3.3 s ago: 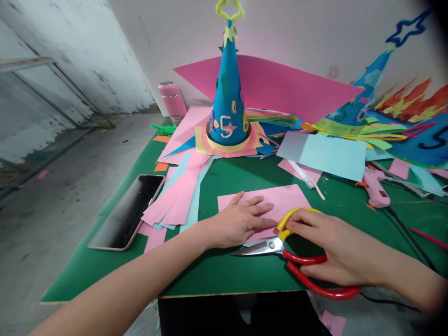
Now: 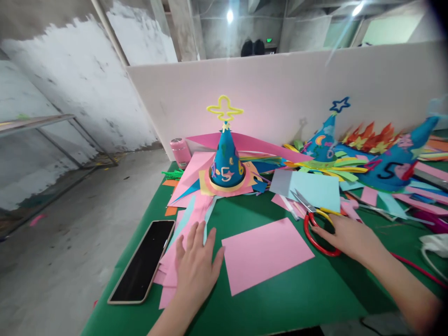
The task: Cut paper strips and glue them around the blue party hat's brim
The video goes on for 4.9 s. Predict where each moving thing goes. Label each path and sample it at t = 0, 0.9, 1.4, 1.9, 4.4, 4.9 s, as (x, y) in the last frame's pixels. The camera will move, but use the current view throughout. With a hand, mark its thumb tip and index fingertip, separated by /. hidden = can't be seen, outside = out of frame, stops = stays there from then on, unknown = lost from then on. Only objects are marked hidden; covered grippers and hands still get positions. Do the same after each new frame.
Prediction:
light pink paper sheet: (266, 253) (263, 248) (302, 186) (310, 186) stops
large magenta paper sheet: (249, 147) (249, 147) (249, 147) (249, 147) (253, 123) (251, 123)
left hand: (218, 247)/(215, 232) (251, 265)/(242, 236) (245, 260)/(240, 237) (244, 261)/(241, 239) unknown
right hand: (316, 224)/(327, 225) (279, 226)/(282, 222) (313, 173)/(314, 168) (260, 188)/(259, 177) (261, 118)/(262, 114) (227, 158)/(236, 137)

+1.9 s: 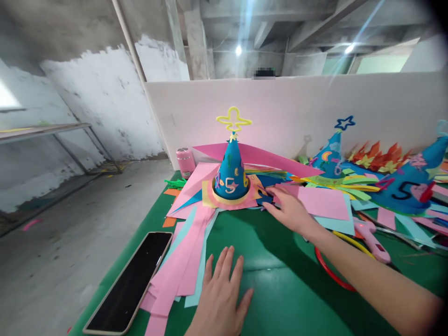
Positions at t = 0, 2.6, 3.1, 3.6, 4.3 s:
large magenta paper sheet: (258, 157) (259, 136) (257, 135) (257, 135) (246, 178)
blue party hat with yellow star: (231, 173) (231, 173) (230, 173) (248, 158) (256, 215)
right hand: (266, 201)/(264, 189) (267, 132)/(268, 129) (232, 168)/(242, 148) (253, 140)/(253, 136) (269, 204)/(266, 191)

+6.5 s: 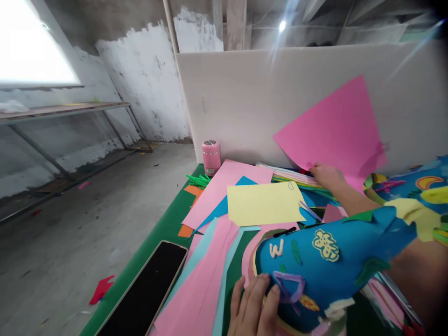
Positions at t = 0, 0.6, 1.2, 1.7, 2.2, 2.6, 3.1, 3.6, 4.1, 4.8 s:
large magenta paper sheet: (336, 135) (363, 140) stops
blue party hat with yellow star: (317, 264) (316, 268) (323, 276) (334, 266) (338, 258) stops
pink paper strip: hidden hidden hidden hidden (212, 268) (200, 275) outside outside outside outside
right hand: (310, 156)/(308, 151) (370, 207)/(357, 197) (326, 309)/(352, 233) (349, 283)/(386, 235) (392, 325)/(418, 295) (390, 331)/(414, 303) outside/(396, 303) outside/(336, 323) outside outside

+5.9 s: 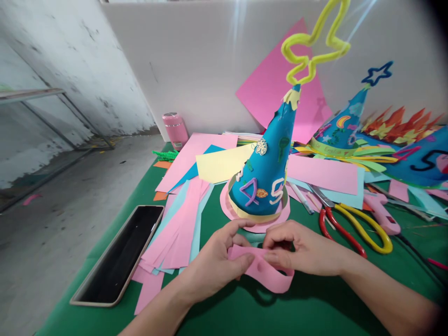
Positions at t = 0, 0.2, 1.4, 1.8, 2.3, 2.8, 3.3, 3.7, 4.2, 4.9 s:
pink paper strip: (262, 271) (259, 274) (261, 263) (261, 261) (262, 264) (261, 267) (256, 262) (268, 236) (271, 236) (275, 229)
left hand: (254, 258)/(254, 226) (256, 257)/(255, 225) (267, 247)/(255, 267) (267, 246)/(254, 269) (261, 239)/(254, 259) (260, 240)/(250, 262) (268, 246)/(263, 261) (271, 250)/(265, 274) (273, 252)/(259, 276) (272, 247)/(267, 273)
right hand: (263, 267)/(271, 270) (267, 279)/(283, 279) (259, 233)/(274, 248) (260, 233)/(276, 249) (259, 233)/(278, 248) (260, 233)/(274, 248) (262, 230)/(269, 241) (283, 210)/(285, 224) (289, 210)/(292, 223) (293, 205)/(294, 216)

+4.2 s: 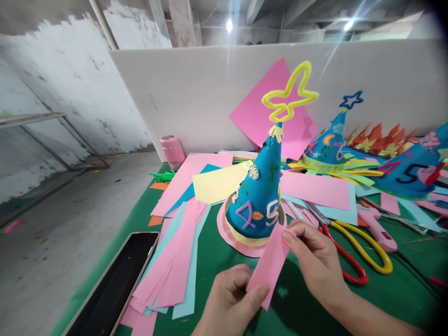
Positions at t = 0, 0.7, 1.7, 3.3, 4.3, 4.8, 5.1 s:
pink paper strip: (270, 265) (274, 257) (263, 296) (260, 299) (265, 311) (269, 319) outside
pink hot glue gun: (376, 227) (376, 227) (376, 227) (401, 202) outside outside (380, 257)
left hand: (273, 285)/(260, 313) (271, 279)/(269, 309) (264, 270)/(264, 280) (259, 274)/(253, 294) (267, 288)/(264, 306) (268, 293)/(267, 314) (267, 300)/(270, 317)
right hand: (286, 235)/(290, 250) (289, 230)/(291, 241) (264, 254)/(273, 270) (413, 213)/(420, 204) outside outside (386, 293)/(375, 277)

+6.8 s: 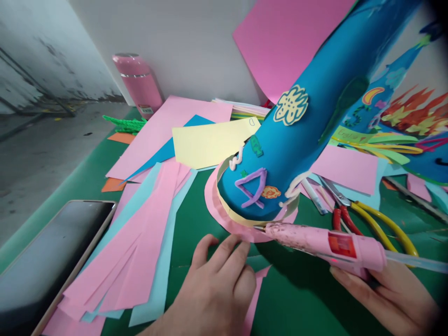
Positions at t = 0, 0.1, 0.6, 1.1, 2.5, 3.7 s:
pink hot glue gun: (335, 247) (334, 248) (327, 248) (325, 243) (312, 241) (311, 240)
left hand: (253, 279)/(249, 281) (252, 275)/(247, 280) (247, 265)/(242, 278) (242, 264)/(240, 279) (247, 255)/(246, 259) (238, 260)/(245, 259)
right hand: (331, 274)/(319, 248) (332, 273)/(320, 247) (327, 271)/(319, 250) (326, 269)/(313, 255) (322, 271)/(305, 245) (321, 268)/(309, 248)

